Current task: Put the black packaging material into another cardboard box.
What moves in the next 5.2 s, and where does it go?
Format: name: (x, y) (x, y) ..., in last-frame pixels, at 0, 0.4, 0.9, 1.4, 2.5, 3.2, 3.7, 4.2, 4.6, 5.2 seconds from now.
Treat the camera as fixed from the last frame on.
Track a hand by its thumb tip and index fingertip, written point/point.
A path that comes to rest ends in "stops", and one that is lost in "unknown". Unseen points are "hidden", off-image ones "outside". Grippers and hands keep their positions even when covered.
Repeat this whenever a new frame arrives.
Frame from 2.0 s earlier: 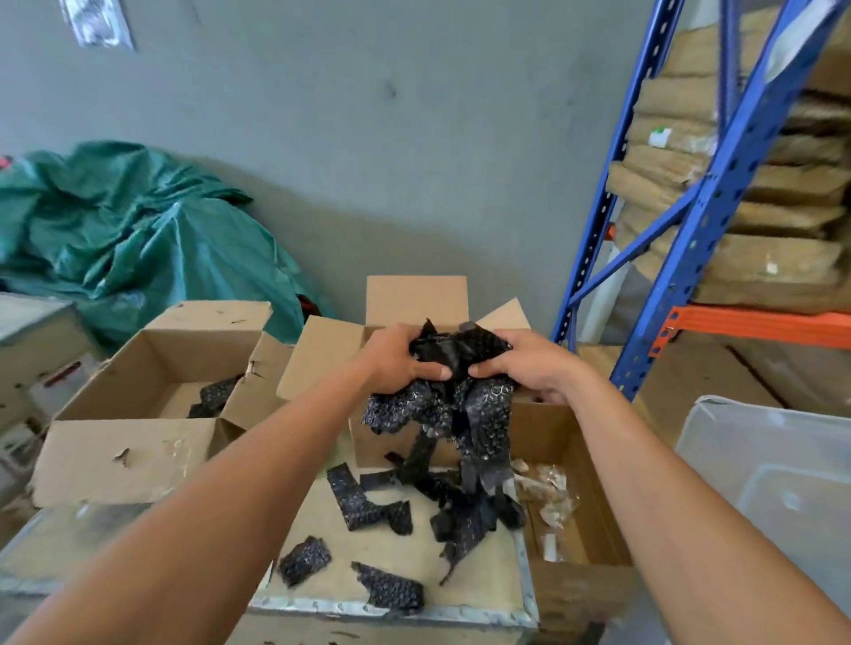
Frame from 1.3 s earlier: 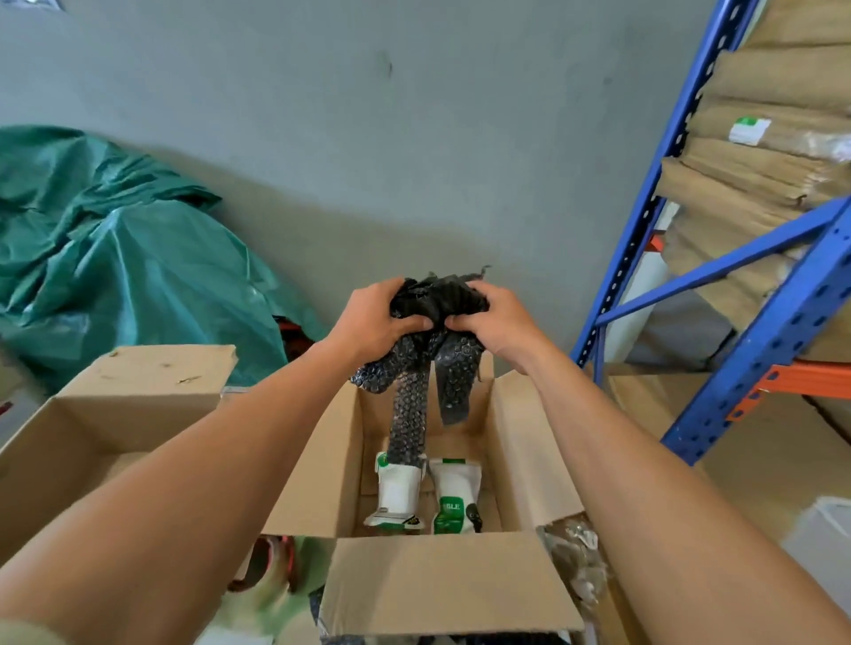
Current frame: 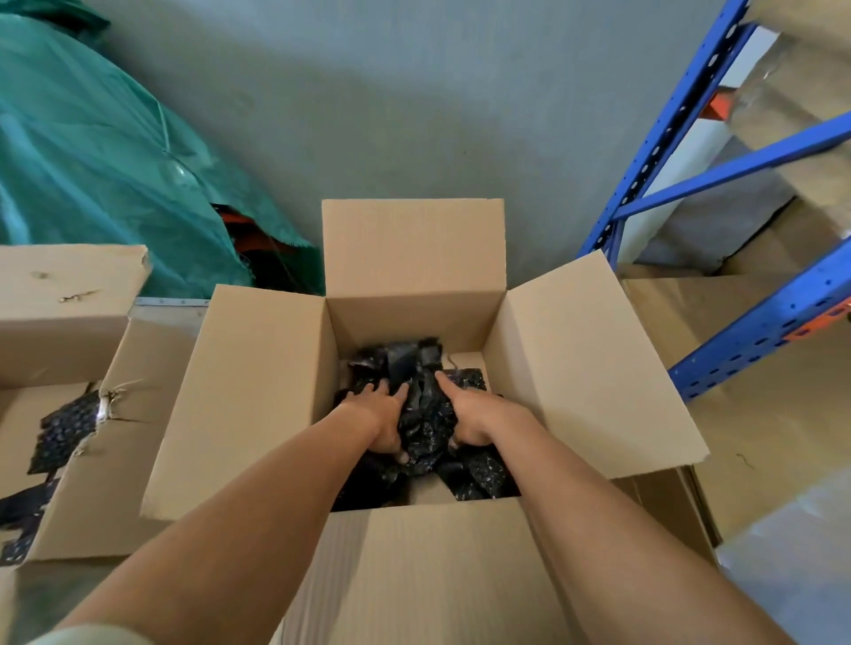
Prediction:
bunch of black bubble wrap scraps: (423, 423) (421, 425) (417, 429) (433, 429) (422, 468) stops
bunch of black bubble wrap scraps: outside outside outside outside outside (431, 622) (429, 623) outside outside outside
left hand: (408, 456)/(405, 377) (421, 446)/(413, 345) (390, 474)/(399, 372) (428, 424)/(412, 361) outside outside/(377, 587) outside/(409, 595) outside/(400, 605) outside outside/(530, 629)
right hand: (455, 440)/(438, 369) (436, 448)/(436, 386) (440, 464)/(422, 389) (481, 422)/(458, 375) outside/(518, 620) outside/(476, 568) outside/(452, 603) outside/(440, 623) outside outside

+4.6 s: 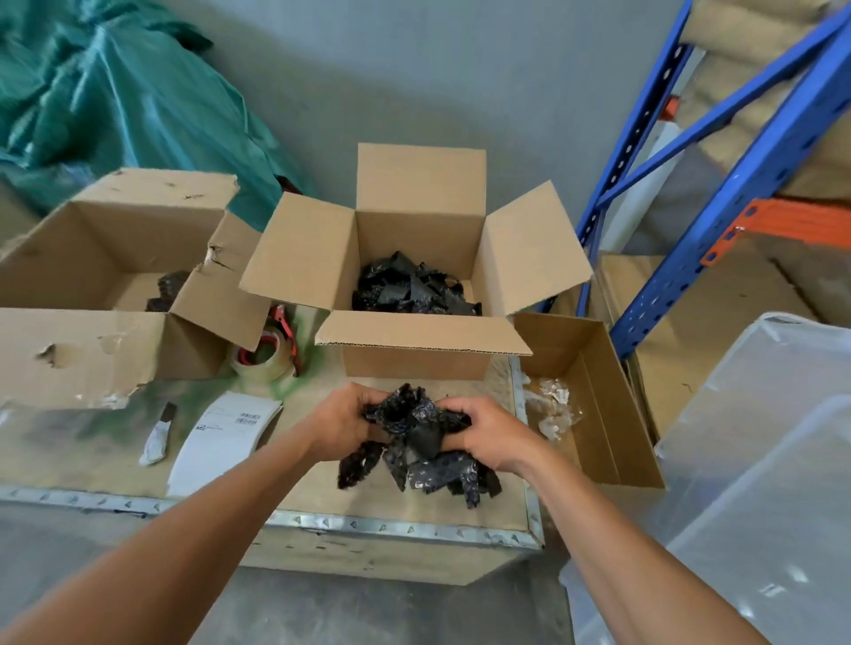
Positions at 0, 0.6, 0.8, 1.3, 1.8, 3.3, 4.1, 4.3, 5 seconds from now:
bunch of black bubble wrap scraps: (416, 436) (452, 176) (446, 157) (417, 255) (413, 302) (418, 310) (414, 308) (419, 309) (417, 286)
left hand: (394, 439)/(411, 426) (419, 198)/(428, 181) (418, 175)/(426, 153) (394, 259)/(403, 242) (396, 312)/(398, 284) (415, 323)/(405, 286) (395, 308)/(395, 275) (403, 311)/(397, 286) (389, 227)/(371, 236)
right hand: (424, 449)/(419, 415) (457, 202)/(454, 184) (451, 175)/(450, 156) (427, 259)/(442, 228) (422, 313)/(427, 290) (429, 331)/(420, 296) (442, 335)/(415, 287) (444, 338)/(425, 290) (472, 232)/(491, 224)

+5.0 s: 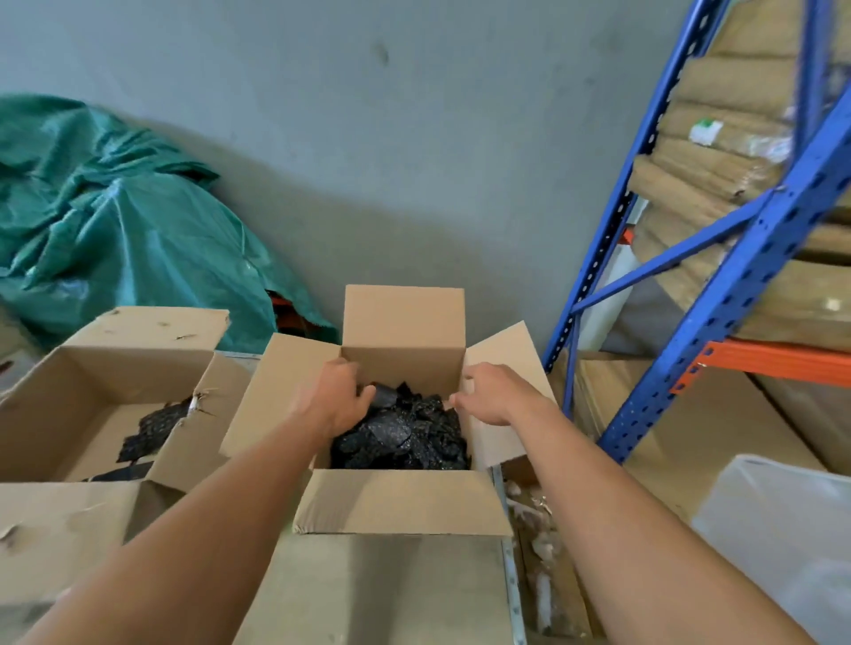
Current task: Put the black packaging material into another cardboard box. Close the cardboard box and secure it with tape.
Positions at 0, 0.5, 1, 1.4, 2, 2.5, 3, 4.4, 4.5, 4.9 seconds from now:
left hand: (372, 385)/(355, 390) (273, 454)/(253, 425) (298, 408)/(304, 389) (345, 418)/(335, 403) (345, 435)/(327, 401) (343, 432)/(322, 399) (346, 428)/(329, 399) (347, 443)/(328, 404) (347, 439)/(332, 398) (350, 431)/(330, 392)
right hand: (452, 394)/(469, 377) (518, 428)/(543, 390) (485, 384)/(481, 373) (456, 433)/(451, 414) (439, 378)/(473, 335) (459, 344)/(455, 330) (445, 374)/(471, 342) (455, 394)/(461, 375) (447, 408)/(453, 381) (435, 409)/(449, 383)

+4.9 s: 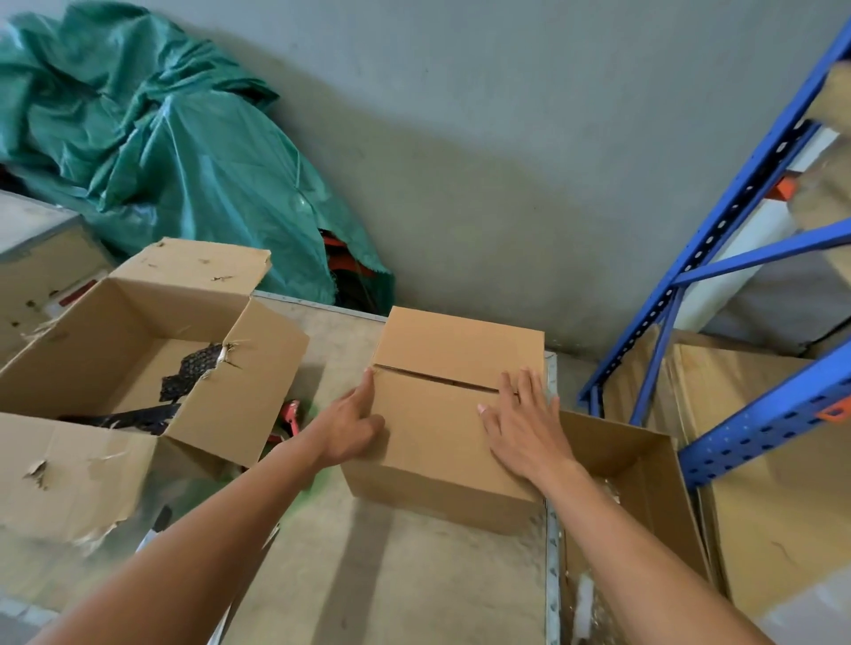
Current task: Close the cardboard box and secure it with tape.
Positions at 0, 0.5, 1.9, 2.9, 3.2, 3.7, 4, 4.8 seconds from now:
red tape dispenser with clear tape roll: (283, 431) (283, 431) (268, 422) (443, 349) (432, 355) (437, 356) (435, 358) (423, 352)
left hand: (380, 414)/(363, 362) (374, 420)/(364, 361) (197, 417)/(207, 358) (388, 378)/(385, 345) (375, 372)/(379, 354) (387, 336)/(403, 341) (385, 356)/(402, 352) (359, 334)/(365, 334)
right hand: (485, 401)/(506, 369) (474, 397)/(498, 367) (283, 402)/(297, 398) (448, 351)/(434, 321) (439, 357)/(422, 329) (441, 363)/(424, 332) (444, 364)/(424, 335) (433, 355)/(402, 323)

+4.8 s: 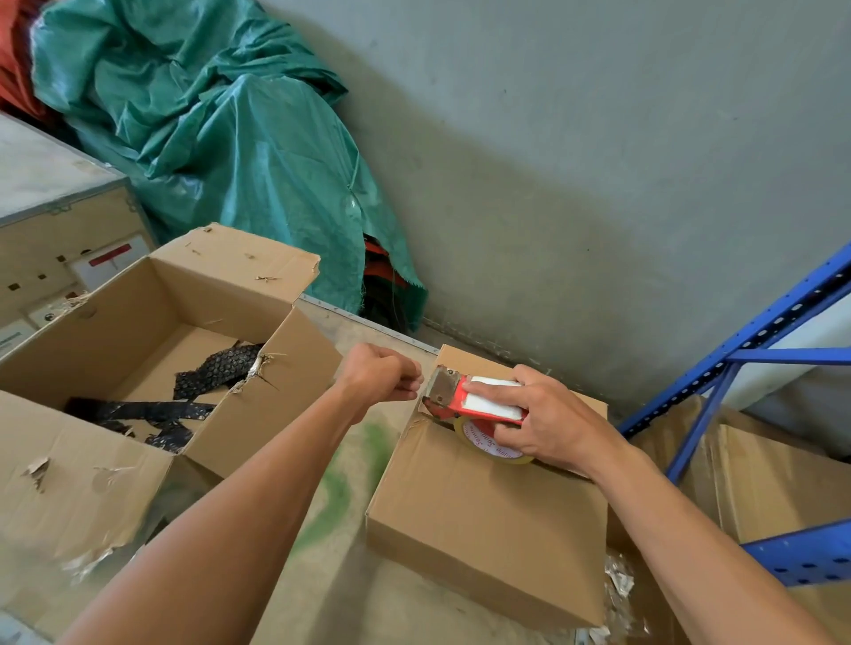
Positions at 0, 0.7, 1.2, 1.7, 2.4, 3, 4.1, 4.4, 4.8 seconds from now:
plain brown cardboard box: (495, 479) (495, 479) (495, 479) (495, 479) (495, 479) (500, 485) stops
red tape dispenser with clear tape roll: (481, 412) (512, 436) (512, 437) (514, 439) (518, 445) (516, 440) (538, 453) (573, 466) (649, 495)
left hand: (409, 374)/(415, 376) (391, 401)/(400, 402) (402, 409)/(407, 405) (400, 404)/(404, 401) (399, 446)/(393, 435) (450, 457)/(428, 400) (472, 473)/(448, 413) stops
right hand: (493, 420)/(464, 376) (516, 440)/(484, 410) (517, 442)/(485, 409) (517, 441)/(486, 409) (522, 443)/(490, 415) (526, 438)/(485, 408) (553, 456)/(508, 426) (588, 469)/(552, 455) (646, 496)/(626, 481)

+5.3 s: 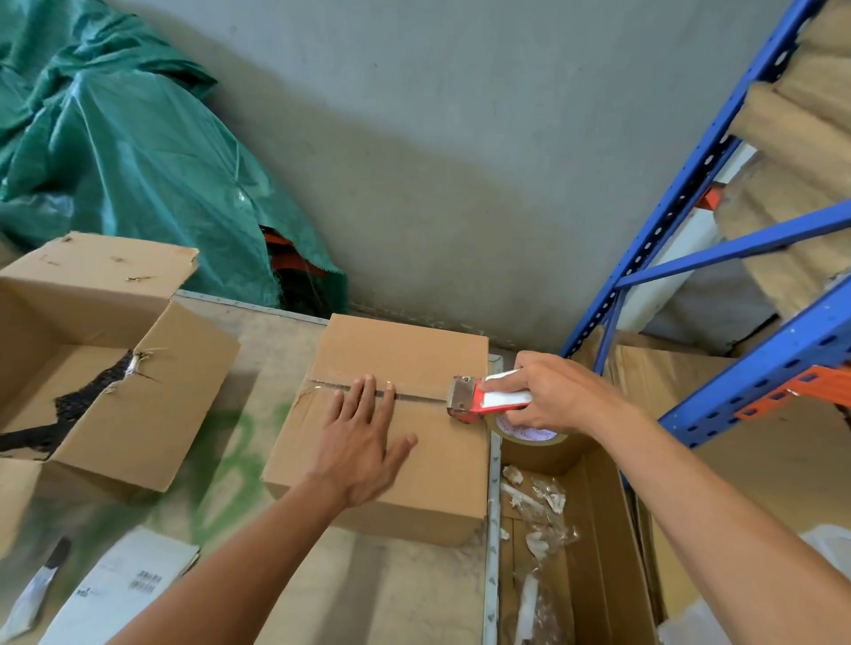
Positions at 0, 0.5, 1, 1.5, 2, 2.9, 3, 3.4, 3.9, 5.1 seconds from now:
red tape dispenser with clear tape roll: (505, 406) (506, 409) (525, 417) (545, 416) (559, 425) (549, 431) (549, 431) (534, 422) (541, 438) outside
left hand: (411, 429)/(388, 380) (431, 419)/(421, 375) (445, 425)/(428, 380) (485, 433)/(471, 388) (486, 435)/(481, 394) (483, 433)/(483, 395) (483, 434)/(483, 395) (484, 433)/(483, 395) (483, 434)/(484, 397) (461, 444)/(460, 402)
right hand: (499, 406)/(477, 380) (500, 410)/(480, 381) (523, 421)/(514, 410) (539, 421)/(517, 389) (554, 430)/(541, 410) (541, 430)/(536, 414) (538, 430)/(532, 412) (528, 418)/(520, 399) (536, 436)/(532, 412) (446, 625)/(456, 582)

